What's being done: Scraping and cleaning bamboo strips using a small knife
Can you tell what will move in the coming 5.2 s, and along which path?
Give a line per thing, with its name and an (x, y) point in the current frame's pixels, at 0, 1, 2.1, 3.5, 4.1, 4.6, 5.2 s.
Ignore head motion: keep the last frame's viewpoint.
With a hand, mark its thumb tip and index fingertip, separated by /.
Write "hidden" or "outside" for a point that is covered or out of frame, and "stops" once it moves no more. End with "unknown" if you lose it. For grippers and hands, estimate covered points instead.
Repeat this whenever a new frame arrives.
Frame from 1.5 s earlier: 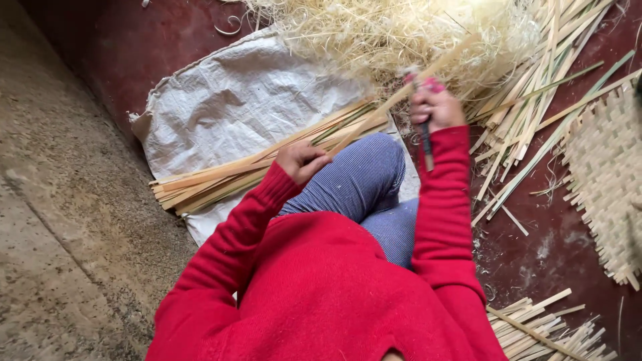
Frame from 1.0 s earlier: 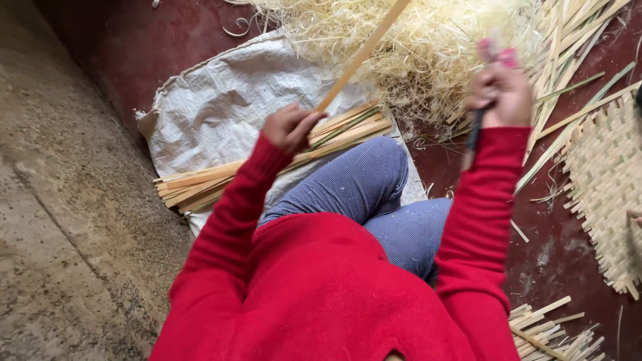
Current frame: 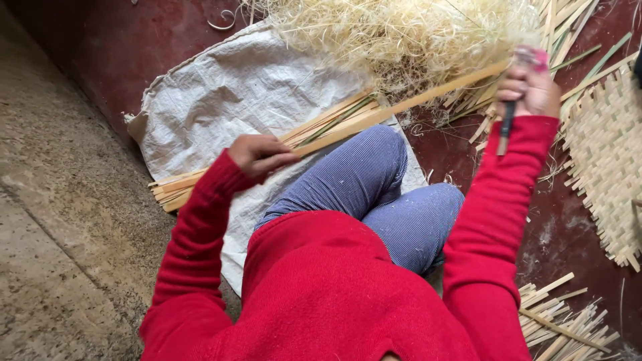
small black-handled knife: (510, 105) (409, 137) (421, 142) (389, 158) (484, 118) (388, 164) (399, 152)
long flat bamboo strip: (391, 108) (381, 112) (395, 119) (378, 109) (400, 127) (375, 117) (367, 130)
left hand: (290, 154)/(296, 155) (353, 141)/(344, 119) (371, 148)/(365, 161) (362, 130)/(363, 137) (334, 167)/(337, 171) (352, 136)/(350, 144) (355, 144)/(355, 148)
right hand: (523, 59)/(522, 55) (408, 99)/(410, 102) (414, 105)/(408, 104) (375, 120)/(375, 119) (490, 78)/(487, 79) (377, 124)/(379, 123) (387, 119)/(386, 109)

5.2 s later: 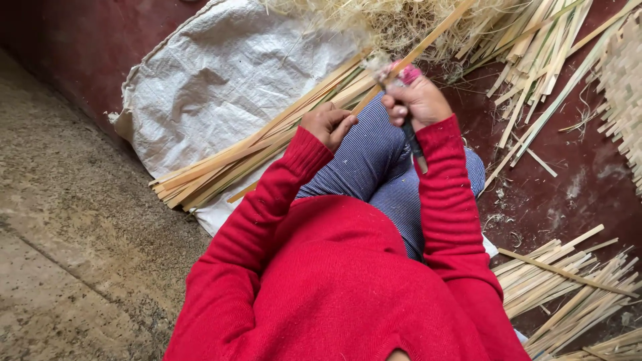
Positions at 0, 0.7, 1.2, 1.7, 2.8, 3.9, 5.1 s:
small black-handled knife: (404, 122) (487, 99) (398, 128) (483, 100) (428, 112) (438, 107) (538, 86)
long flat bamboo strip: (366, 100) (344, 90) (362, 94) (350, 127) (362, 110) (367, 103) (387, 83)
left hand: (354, 118)/(354, 122) (308, 137)/(314, 144) (336, 123)/(339, 126) (316, 150)/(318, 156) (341, 131)/(341, 130) (338, 134)/(341, 135) (321, 145)/(325, 147)
right hand: (389, 85)/(386, 73) (498, 60)/(495, 56) (386, 86)/(388, 82) (493, 57)/(495, 53) (418, 73)/(416, 63) (426, 60)/(416, 53) (557, 26)/(560, 29)

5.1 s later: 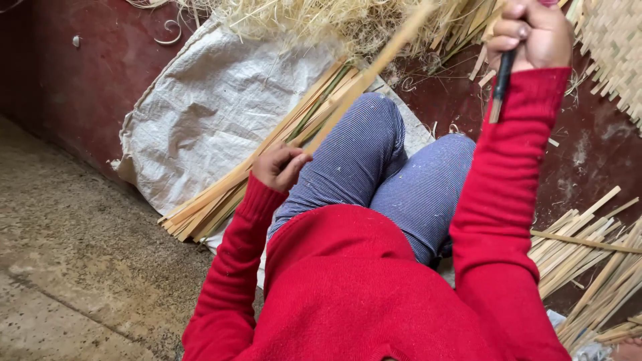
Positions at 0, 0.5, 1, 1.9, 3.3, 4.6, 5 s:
small black-handled knife: (507, 62) (460, 112) (579, 77) (469, 164) (479, 166) (538, 152) (547, 163)
long flat bamboo strip: (359, 86) (417, 84) (384, 89) (427, 173) (443, 152) (402, 107) (407, 97)
left hand: (307, 156)/(312, 158) (369, 130)/(371, 127) (318, 164)/(323, 165) (418, 6)/(412, 12) (375, 94)/(371, 87) (270, 92)/(261, 46) (230, 72)/(238, 52)
right hand: (512, 2)/(515, 5) (447, 69)/(444, 59) (604, 5)/(613, 19) (492, 134)/(469, 151) (554, 116)/(487, 138) (607, 127)/(596, 126) (602, 148)/(596, 151)

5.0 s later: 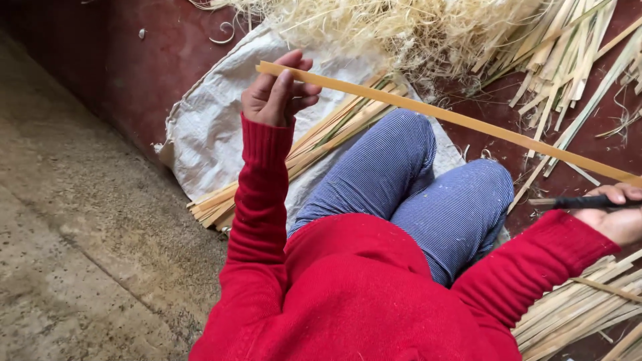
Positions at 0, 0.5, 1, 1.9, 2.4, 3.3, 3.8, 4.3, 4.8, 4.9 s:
small black-handled knife: (592, 202) (586, 204) (580, 206) (558, 213) (558, 213) (439, 196) (525, 254) (517, 264) (522, 254) (522, 251)
long flat bamboo strip: (451, 116) (429, 112) (438, 127) (436, 147) (440, 147) (296, 49) hidden hidden hidden hidden
left hand: (288, 74)/(297, 56) (275, 69)/(283, 55) (271, 81)/(279, 70) (239, 90)/(242, 83) (234, 96)/(236, 88) (367, 97)/(373, 71) (254, 190)/(249, 180) (294, 159)/(283, 142) (303, 173)/(297, 142) (302, 171)/(295, 150)

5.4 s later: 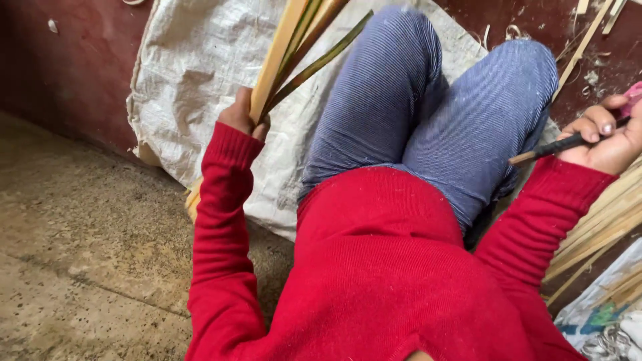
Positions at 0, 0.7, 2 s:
small black-handled knife: (567, 142) (529, 132) (452, 75)
bundle of bamboo strips: (263, 90) (201, 45) outside
left hand: (266, 117)/(253, 104) outside (430, 34)/outside
right hand: outside/(635, 96) (568, 73)/(554, 61) outside

